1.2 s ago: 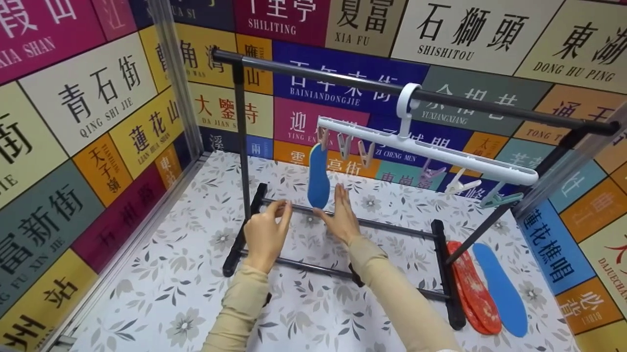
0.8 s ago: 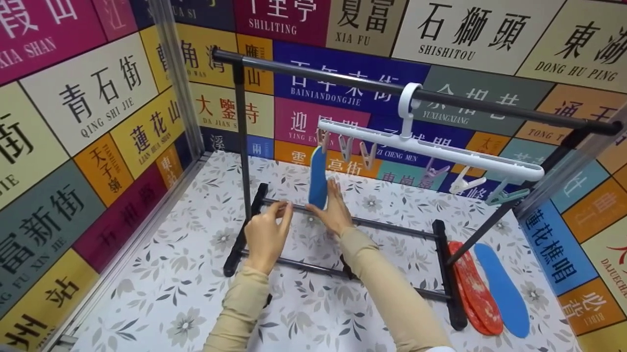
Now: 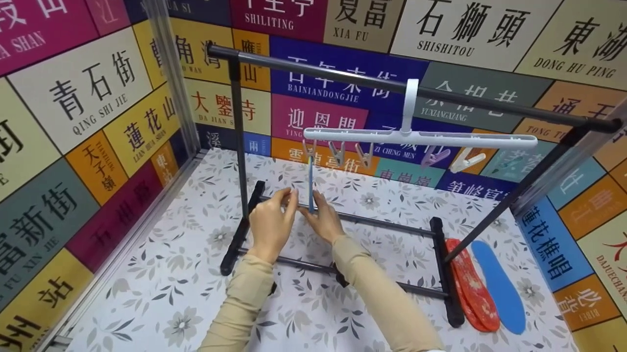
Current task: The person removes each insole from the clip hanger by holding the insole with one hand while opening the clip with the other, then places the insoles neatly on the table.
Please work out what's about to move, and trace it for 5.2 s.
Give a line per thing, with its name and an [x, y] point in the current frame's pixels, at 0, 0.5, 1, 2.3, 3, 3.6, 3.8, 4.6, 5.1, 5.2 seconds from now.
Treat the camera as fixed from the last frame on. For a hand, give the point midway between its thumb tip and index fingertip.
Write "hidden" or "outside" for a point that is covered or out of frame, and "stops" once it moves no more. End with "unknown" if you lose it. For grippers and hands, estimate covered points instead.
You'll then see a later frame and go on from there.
blue insole with olive underside: [312, 185] [311, 199] [311, 205] [324, 224] [352, 232] [375, 235] [380, 238] [407, 252] [449, 279] [460, 283]
left hand: [300, 186] [310, 171] [317, 160] [325, 170] [321, 169] [313, 173] [312, 183] [321, 220] [322, 235] [322, 236]
right hand: [313, 195] [314, 208] [315, 216] [337, 238] [365, 257] [393, 267] [399, 269] [433, 280] [480, 303] [493, 307]

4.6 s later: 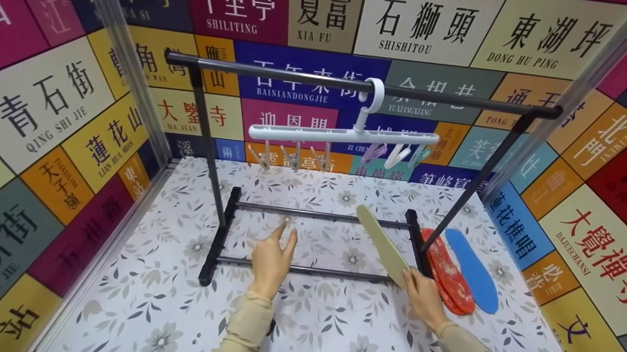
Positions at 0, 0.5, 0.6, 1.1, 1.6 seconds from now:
blue insole with olive underside: [383, 245] [424, 267] [434, 270] [477, 279] [483, 259]
left hand: [297, 221] [298, 236] [299, 237] [299, 241] [295, 242]
right hand: [409, 270] [453, 287] [466, 290] [508, 303] [508, 277]

